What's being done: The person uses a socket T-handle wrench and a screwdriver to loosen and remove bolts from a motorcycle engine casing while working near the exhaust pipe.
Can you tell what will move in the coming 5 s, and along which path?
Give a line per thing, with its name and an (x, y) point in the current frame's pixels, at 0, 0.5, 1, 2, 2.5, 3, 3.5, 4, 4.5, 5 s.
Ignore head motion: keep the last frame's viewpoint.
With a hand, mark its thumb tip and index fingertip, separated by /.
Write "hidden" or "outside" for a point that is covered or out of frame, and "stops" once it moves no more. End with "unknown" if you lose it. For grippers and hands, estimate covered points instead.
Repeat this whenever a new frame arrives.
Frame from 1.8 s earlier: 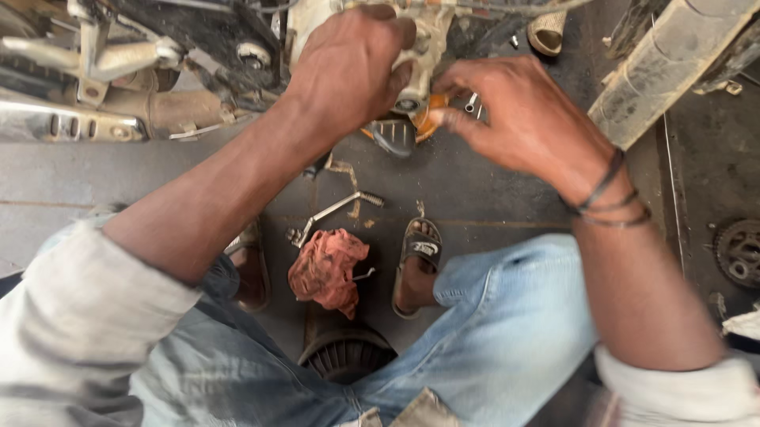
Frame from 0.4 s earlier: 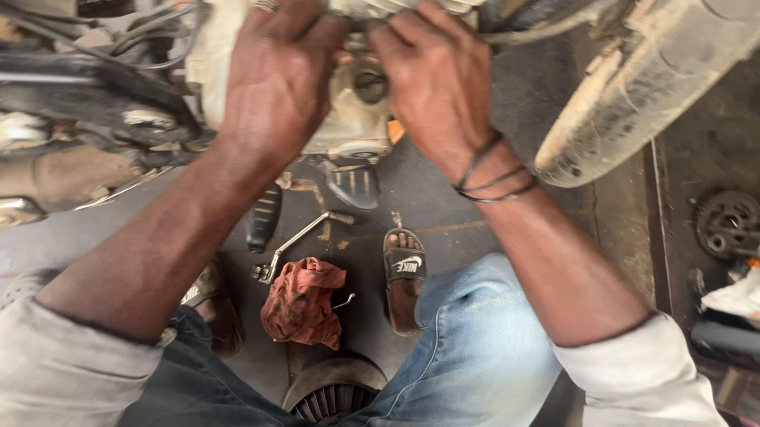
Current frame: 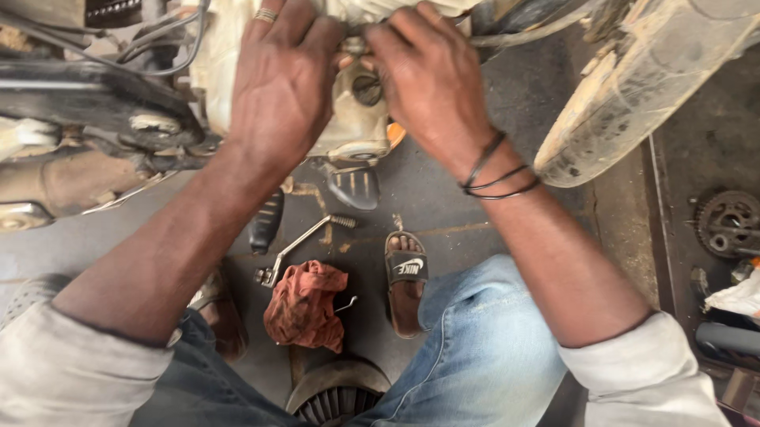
left hand: (329, 61)/(330, 50) (342, 58)/(335, 39) (323, 59)/(331, 38) (343, 63)/(345, 51) (316, 67)/(318, 68) (323, 72)/(321, 66) (331, 62)/(323, 65) outside (438, 366)/(437, 287) (266, 73)/(243, 35)
right hand: (374, 62)/(376, 41) (396, 46)/(380, 41) (388, 62)/(378, 51) (385, 55)/(383, 58) unknown

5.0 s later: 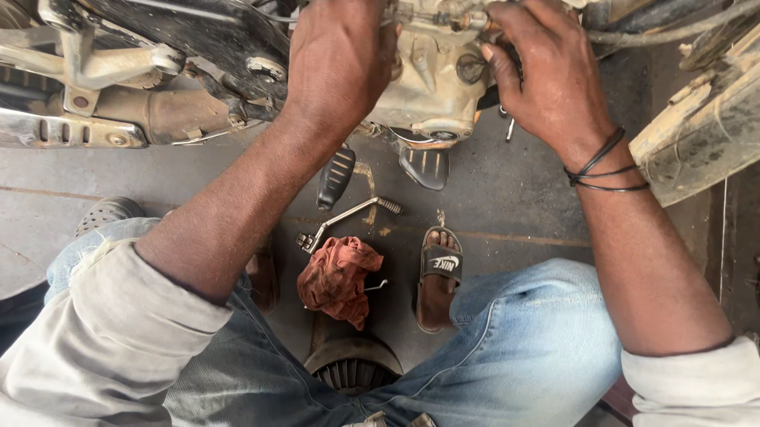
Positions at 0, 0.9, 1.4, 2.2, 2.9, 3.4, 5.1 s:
left hand: (383, 34)/outside (386, 12)/(378, 3) (397, 20)/(382, 9) (396, 22)/(385, 15) (394, 46)/(369, 46) (368, 39)/(345, 23) unknown
right hand: (494, 52)/(497, 17) (549, 105)/(555, 94) (440, 32)/(433, 23) (442, 33)/(424, 23) (491, 66)/(494, 22) (502, 54)/(498, 25) (546, 174)/(539, 164)

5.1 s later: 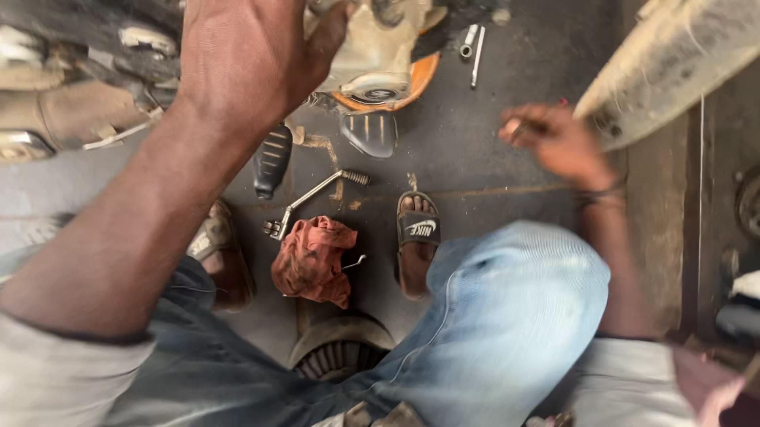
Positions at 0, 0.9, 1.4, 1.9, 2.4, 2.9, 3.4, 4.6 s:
blue T-handle socket wrench: (479, 53) hidden hidden hidden (492, 102) (568, 115) (485, 168) (380, 361)
right hand: (508, 131)/(501, 120) (451, 100)/(464, 88) (449, 106)/(461, 91) (455, 142)/(466, 126) (476, 134)/(472, 139) (505, 168)/(497, 174) (477, 250)/(471, 243) (329, 253)/(338, 227)

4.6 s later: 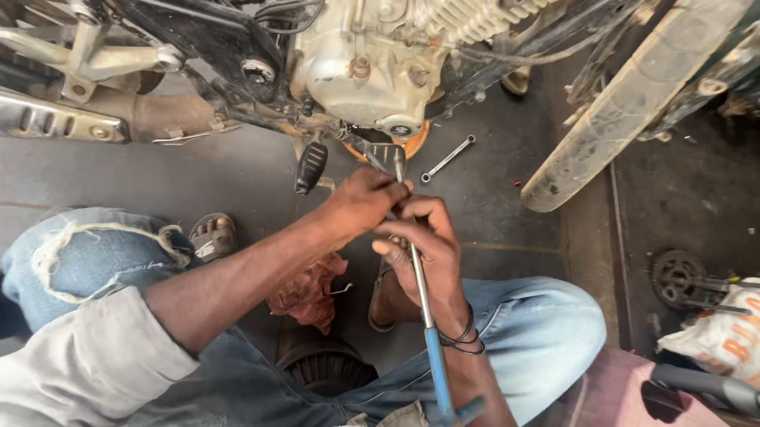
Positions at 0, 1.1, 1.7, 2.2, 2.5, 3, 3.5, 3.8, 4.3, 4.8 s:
blue T-handle socket wrench: (425, 302) (406, 194) (408, 201) (407, 199) (405, 202) (401, 206) (402, 193) (408, 209) (408, 193) (408, 187)
left hand: (404, 180)/(401, 199) (417, 121)/(413, 143) (418, 121)/(412, 144) (414, 130)/(404, 117) (461, 334)/(470, 267) (447, 315)/(423, 305) (390, 254)/(403, 233) (363, 233)/(379, 197) (399, 175)/(398, 172) (410, 176)/(400, 178)
right hand: (373, 243)/(382, 223) (445, 235)/(386, 212) (431, 265)/(384, 247) (385, 260)/(373, 278) (386, 263)/(359, 257) (418, 285)/(380, 263) (409, 254)/(385, 230) (408, 244)/(383, 237) (404, 237)/(395, 245) (403, 233)/(386, 236)

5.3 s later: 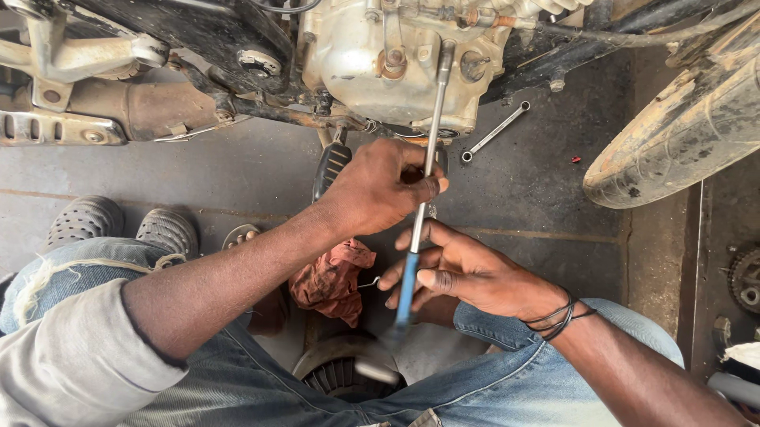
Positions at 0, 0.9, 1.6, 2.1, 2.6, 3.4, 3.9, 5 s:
blue T-handle socket wrench: (422, 213) (436, 210) (425, 212) (423, 212) (430, 215) (431, 220) (432, 220) (364, 206)
left hand: (444, 188)/(437, 185) (447, 191)/(431, 128) (445, 185)/(427, 117) (444, 180)/(424, 109) (449, 181)/(427, 105) (449, 190)/(424, 108) (451, 186)/(423, 107) (369, 155)/(361, 99)
right hand: (426, 273)/(400, 249) (423, 275)/(409, 251) (416, 279)/(406, 262) (423, 289)/(393, 243) (425, 292)/(393, 244) (431, 291)/(404, 256) (431, 299)/(405, 255) (356, 297)/(353, 265)

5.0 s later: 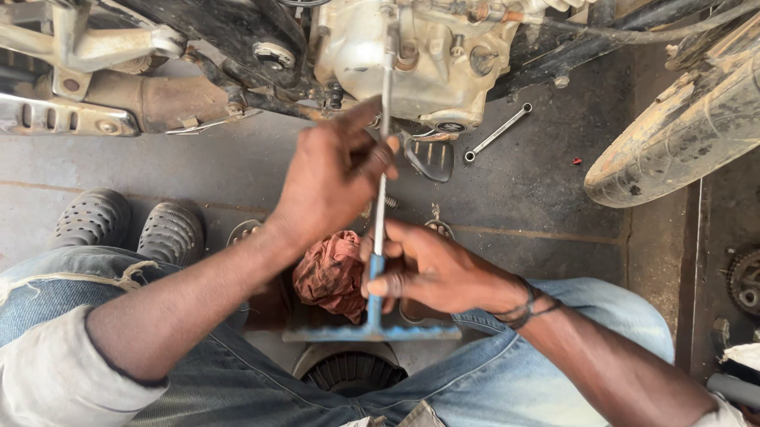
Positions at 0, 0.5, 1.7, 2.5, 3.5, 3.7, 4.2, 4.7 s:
blue T-handle socket wrench: (381, 202) (362, 199) (364, 177) (365, 186) (367, 182) (365, 182) (367, 193) (371, 182)
left hand: (388, 152)/(383, 99) (377, 135)/(370, 89) (438, 376)/(455, 287) (439, 417)/(418, 320) (433, 344)/(428, 305) (451, 391)/(421, 307) (431, 383)/(419, 321) (403, 334)/(381, 324)
right hand: (371, 290)/(367, 259) (345, 273)/(332, 234) (338, 281)/(330, 257) (343, 277)/(329, 248) (314, 258)/(318, 260) (339, 262)/(328, 250) (318, 263)/(326, 261) (352, 253)/(345, 264)

